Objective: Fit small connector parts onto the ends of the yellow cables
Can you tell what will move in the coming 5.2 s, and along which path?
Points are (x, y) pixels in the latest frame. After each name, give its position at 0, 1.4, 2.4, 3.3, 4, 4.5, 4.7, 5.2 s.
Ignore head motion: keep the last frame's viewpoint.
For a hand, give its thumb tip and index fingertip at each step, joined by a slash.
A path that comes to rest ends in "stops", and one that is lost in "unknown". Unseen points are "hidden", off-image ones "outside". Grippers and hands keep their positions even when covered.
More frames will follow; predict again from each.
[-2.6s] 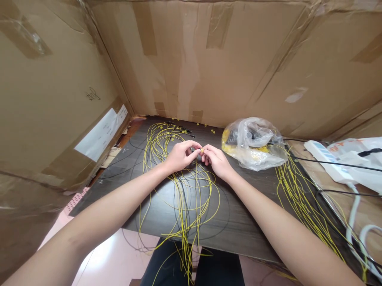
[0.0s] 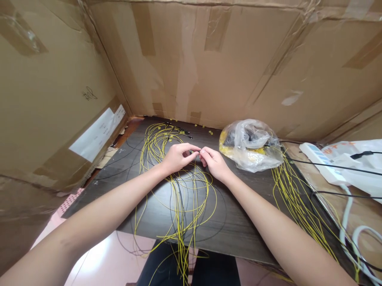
yellow cable with connector end: (194, 182) (193, 182) (192, 182) (193, 183) (193, 182) (193, 183) (192, 184) (191, 174)
left hand: (197, 154)/(201, 152) (197, 154)/(198, 153) (197, 153)/(198, 153) (196, 153)/(200, 153) (196, 153)/(199, 152) (195, 153)/(199, 153) (196, 154)/(199, 154) (190, 139)/(190, 138)
right hand: (198, 150)/(201, 160) (199, 152)/(199, 158) (199, 152)/(200, 157) (199, 151)/(201, 159) (199, 153)/(198, 158) (198, 152)/(198, 159) (198, 152)/(198, 159) (192, 159)/(193, 158)

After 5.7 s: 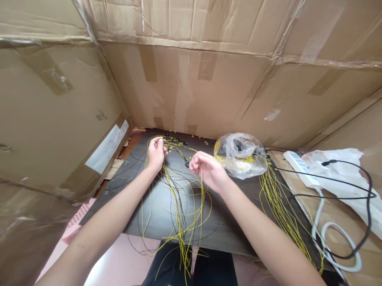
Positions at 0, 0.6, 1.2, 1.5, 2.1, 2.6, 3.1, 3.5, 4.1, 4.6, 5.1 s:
yellow cable with connector end: (201, 171) (239, 102) (260, 203) (261, 194) hidden hidden hidden hidden hidden hidden hidden
left hand: (164, 137)/(162, 138) (146, 134)/(145, 135) (216, 107)/(215, 108) (268, 100)/(272, 96) (237, 145)/(238, 151) (181, 160)/(183, 162) (186, 165)/(188, 162) (187, 164)/(191, 161) (188, 166)/(191, 163) (190, 159)/(190, 160) (189, 157)/(189, 158)
right hand: (196, 155)/(197, 163) outside unknown

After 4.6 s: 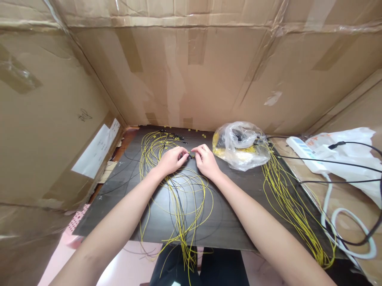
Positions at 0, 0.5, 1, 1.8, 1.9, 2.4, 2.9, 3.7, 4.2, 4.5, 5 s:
left hand: (187, 155)/(187, 156) (186, 152)/(186, 153) (184, 150)/(185, 148) (191, 155)/(191, 154) (191, 155)/(191, 154) (189, 156)/(190, 155) (189, 156)/(190, 154) stops

